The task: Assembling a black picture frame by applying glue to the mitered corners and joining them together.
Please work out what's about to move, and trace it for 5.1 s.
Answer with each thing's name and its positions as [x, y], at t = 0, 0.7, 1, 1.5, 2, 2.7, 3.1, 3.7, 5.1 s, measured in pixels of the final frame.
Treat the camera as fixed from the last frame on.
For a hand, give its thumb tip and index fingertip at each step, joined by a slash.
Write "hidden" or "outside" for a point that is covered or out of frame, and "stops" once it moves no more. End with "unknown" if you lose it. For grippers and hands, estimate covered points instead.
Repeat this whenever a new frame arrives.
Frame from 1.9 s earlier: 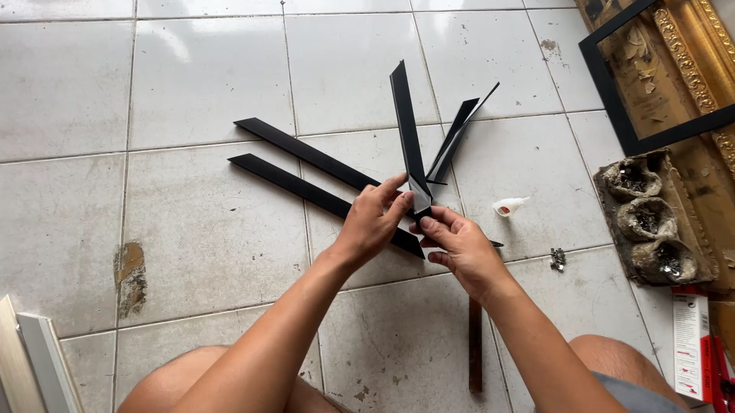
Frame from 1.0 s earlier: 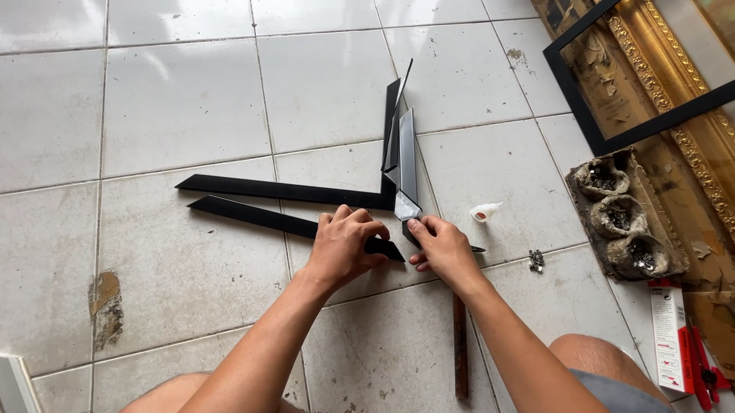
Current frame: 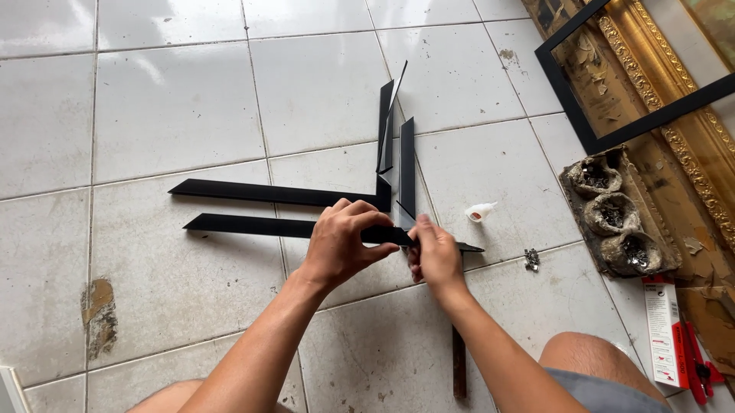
long black frame strip: [296, 228] [292, 235] [291, 236] [291, 237] stops
left hand: [391, 244]/[389, 225] [384, 261]/[385, 241] [385, 260]/[388, 241] [386, 258]/[383, 243] [389, 258]/[389, 241] [387, 259]/[388, 243] [388, 257]/[388, 243] [390, 262]/[398, 236] [392, 263]/[406, 244]
right hand: [421, 214]/[408, 242] [410, 231]/[417, 258] [406, 230]/[413, 259] [405, 233]/[412, 258] [407, 230]/[410, 257] [405, 231]/[412, 257] [404, 230]/[413, 255] [409, 245]/[414, 255] [483, 234]/[497, 224]

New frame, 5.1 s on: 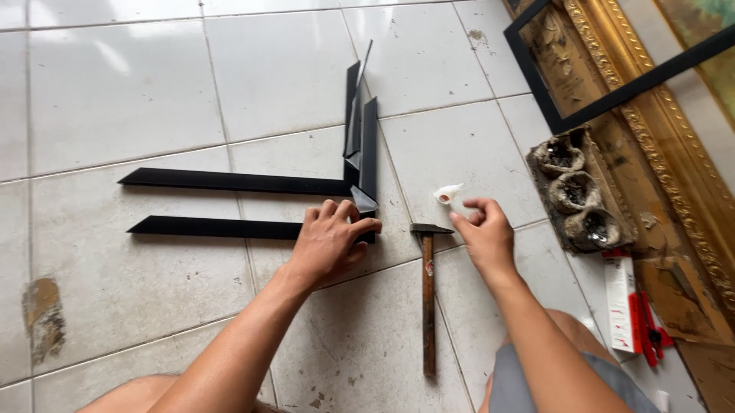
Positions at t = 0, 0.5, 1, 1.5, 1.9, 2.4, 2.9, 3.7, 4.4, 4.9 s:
small white glue bottle: [447, 194] [453, 186] [392, 261] [391, 263] [391, 262] [392, 262] [391, 261] [391, 260] [453, 195] [451, 198]
right hand: [452, 215]/[466, 205] [446, 193]/[456, 194] [390, 274]/[400, 272] [393, 274]/[403, 273] [392, 272]/[402, 272] [391, 271]/[401, 271] [390, 271]/[401, 272] [391, 270]/[401, 272] [449, 202]/[460, 195] [407, 229]/[413, 218]

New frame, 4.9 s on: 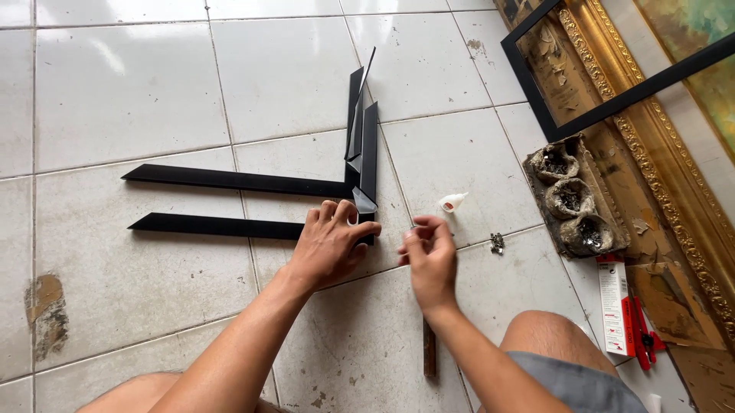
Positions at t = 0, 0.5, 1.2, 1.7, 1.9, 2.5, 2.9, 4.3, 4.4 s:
short black frame strip with peeling film: [369, 171] [360, 166] [360, 169] [372, 191] [383, 214] [399, 232] [482, 245] [425, 367] [424, 365]
long black frame strip: [252, 228] [244, 227] [243, 226] [249, 249] [255, 270] [261, 273] [241, 184] [308, 112] [322, 117]
left hand: [362, 250]/[374, 231] [360, 243]/[365, 235] [351, 224]/[338, 215] [348, 264]/[334, 244] [355, 287]/[345, 260] [334, 289]/[311, 279] [334, 289]/[309, 243] [353, 281]/[362, 241] [353, 281]/[366, 242]
right hand: [409, 233]/[414, 222] [385, 241]/[385, 231] [388, 234]/[381, 237] [393, 229]/[376, 228] [394, 235]/[368, 240] [373, 270]/[371, 266] [373, 307]/[380, 280] [439, 212]/[468, 185] [432, 205]/[450, 181]

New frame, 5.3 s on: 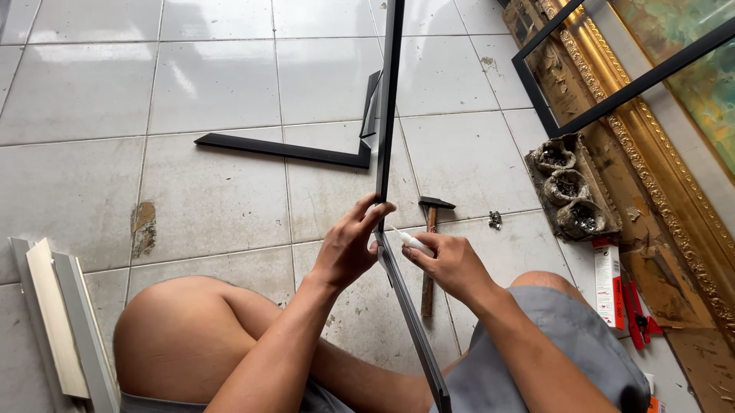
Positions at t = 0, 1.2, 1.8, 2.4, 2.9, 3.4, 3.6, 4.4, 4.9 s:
short black frame strip with peeling film: [412, 319] [414, 322] [414, 322] [414, 322] [416, 322] [417, 322] [416, 321] [358, 304] [323, 297]
long black frame strip: [389, 98] [409, 102] [409, 102] [405, 102] [399, 101] [388, 101] [386, 100] [330, 123] [322, 150]
small white glue bottle: [415, 243] [411, 245] [412, 245] [421, 237] [416, 235] [413, 236] [413, 236] [421, 230] [428, 232]
left hand: [372, 246]/[392, 208] [368, 246]/[395, 209] [368, 247]/[396, 210] [368, 246]/[394, 207] [367, 245]/[393, 207] [370, 246]/[391, 206] [372, 245]/[392, 207] [378, 247]/[382, 208] [393, 240]/[375, 210]
right hand: [407, 253]/[405, 251] [402, 251]/[401, 250] [403, 248]/[403, 252] [415, 240]/[414, 236] [410, 244]/[408, 236] [407, 245]/[406, 238] [406, 246]/[406, 239] [405, 231]/[406, 233] [413, 234]/[412, 238]

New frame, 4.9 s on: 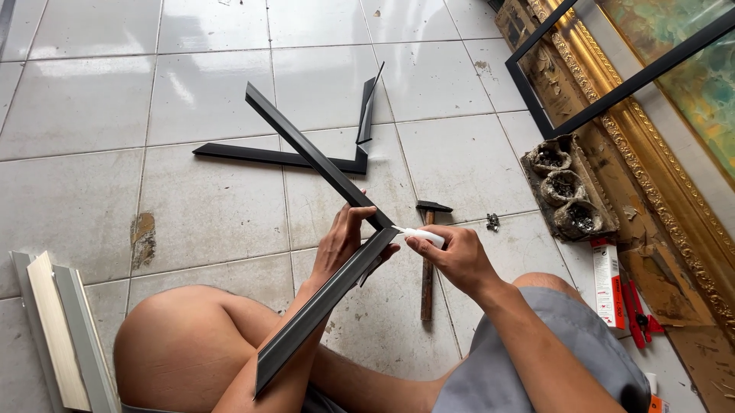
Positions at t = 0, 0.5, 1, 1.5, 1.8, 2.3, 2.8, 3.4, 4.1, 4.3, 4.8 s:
long black frame strip: [318, 158] [319, 157] [320, 156] [319, 156] [319, 156] [316, 157] [315, 157] [313, 160] [314, 163] [324, 164] [335, 168]
small white glue bottle: [423, 236] [422, 238] [424, 239] [426, 238] [426, 238] [427, 237] [427, 236] [453, 216] [464, 212] stops
right hand: [409, 239]/[409, 243] [409, 242]/[409, 242] [411, 244]/[410, 242] [413, 242]/[411, 241] [413, 243]/[412, 242] [416, 240]/[414, 239] [416, 240]/[414, 239] [445, 213]/[442, 217] [476, 220]/[499, 198] [427, 203]/[435, 192] [386, 221]/[389, 208]

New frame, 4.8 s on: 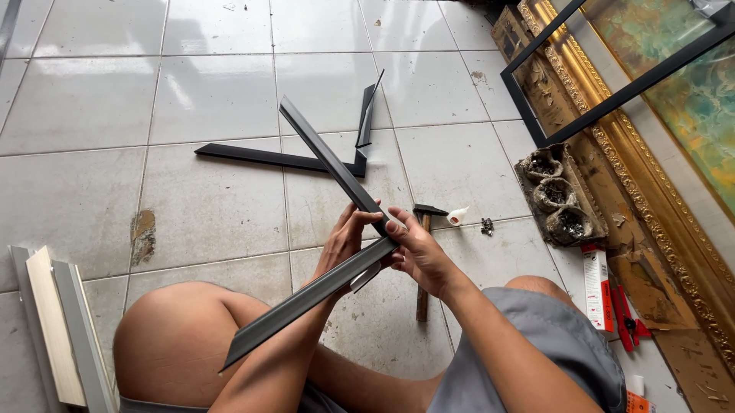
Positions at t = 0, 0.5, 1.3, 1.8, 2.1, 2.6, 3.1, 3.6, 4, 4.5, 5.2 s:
short black frame strip with peeling film: [310, 298] [371, 280] [432, 146] [410, 125] [392, 121] [372, 118] [354, 102] [355, 77] [358, 78] [357, 68] [356, 68]
long black frame strip: [336, 170] [299, 165] [326, 197] [362, 175] [360, 207] [392, 238] [383, 188] [390, 153] [395, 154] [394, 140] [393, 142]
L-shaped black frame half: [308, 163] [308, 163] [308, 163] [308, 163] [277, 181] [256, 155] [243, 140] stops
left hand: [397, 258]/[379, 220] [353, 247]/[355, 227] [351, 192]/[358, 200] [342, 193]/[328, 160] [342, 182]/[322, 176] [321, 212]/[317, 183] [371, 185]/[370, 194] [339, 219]/[348, 204] [338, 225]/[342, 223] [332, 225]/[340, 195] [349, 214]/[352, 191]
right hand: [385, 222]/[387, 210] [365, 267]/[358, 233] [390, 226]/[387, 219] [416, 168]/[409, 179] [412, 175]/[398, 174] [411, 177]/[399, 179] [386, 180]/[365, 196] [383, 197]/[390, 183] [389, 200]/[398, 188] [382, 182]/[386, 203] [373, 198]/[398, 200]

